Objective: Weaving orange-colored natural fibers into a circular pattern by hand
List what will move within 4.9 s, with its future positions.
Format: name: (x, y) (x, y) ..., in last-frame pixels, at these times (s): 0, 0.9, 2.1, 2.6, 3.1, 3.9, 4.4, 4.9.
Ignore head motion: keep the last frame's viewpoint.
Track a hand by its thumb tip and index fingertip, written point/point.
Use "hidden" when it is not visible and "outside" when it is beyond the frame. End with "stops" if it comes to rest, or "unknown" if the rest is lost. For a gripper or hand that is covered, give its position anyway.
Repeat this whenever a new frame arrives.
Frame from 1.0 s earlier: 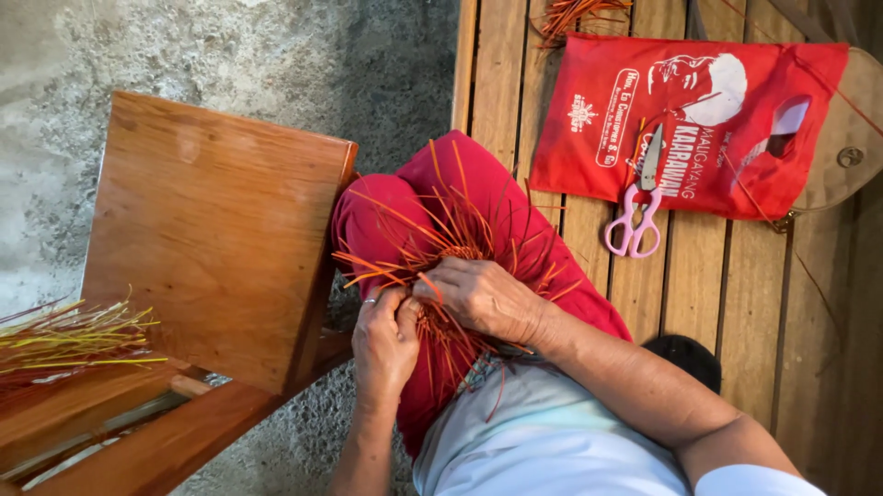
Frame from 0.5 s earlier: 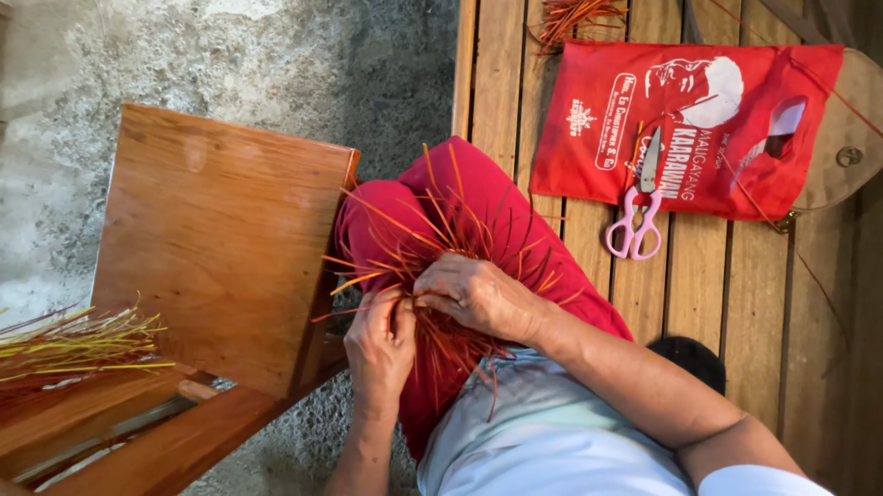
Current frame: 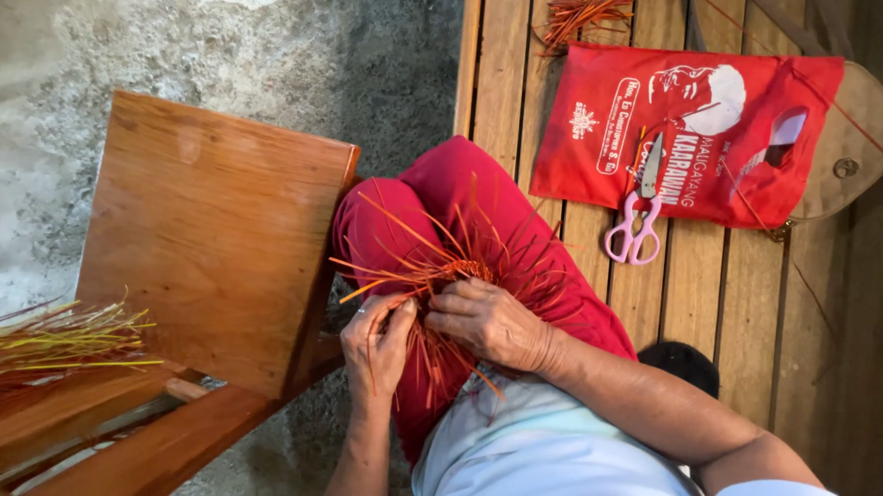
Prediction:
orange woven fiber piece: (455, 293) (450, 291) (454, 291) (454, 295) (455, 288) (447, 290) (441, 286) (435, 287)
left hand: (410, 303)/(410, 301) (423, 305)/(419, 302) (412, 304)/(412, 299) (420, 297)/(414, 295) (429, 299)/(422, 295) (414, 299)/(400, 317) (406, 302)/(409, 291) (405, 300)/(403, 284)
right hand: (444, 330)/(427, 323) (428, 293)/(420, 290) (439, 302)/(432, 292) (450, 341)/(442, 334) (439, 309)/(445, 300) (446, 295)/(437, 297) (437, 318)/(440, 310) (445, 332)/(419, 292)

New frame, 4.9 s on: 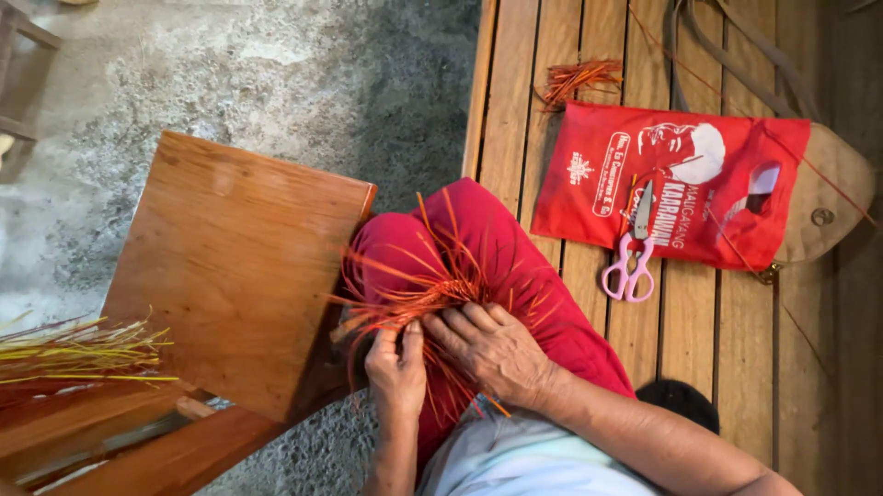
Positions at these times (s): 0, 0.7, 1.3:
orange woven fiber piece: (441, 314) (483, 303) (481, 309)
left hand: (413, 325)/(412, 311) (449, 309)/(445, 307) (454, 310)/(451, 308)
right hand: (450, 356)/(427, 317) (678, 297)/(690, 281) (500, 314)/(484, 307)

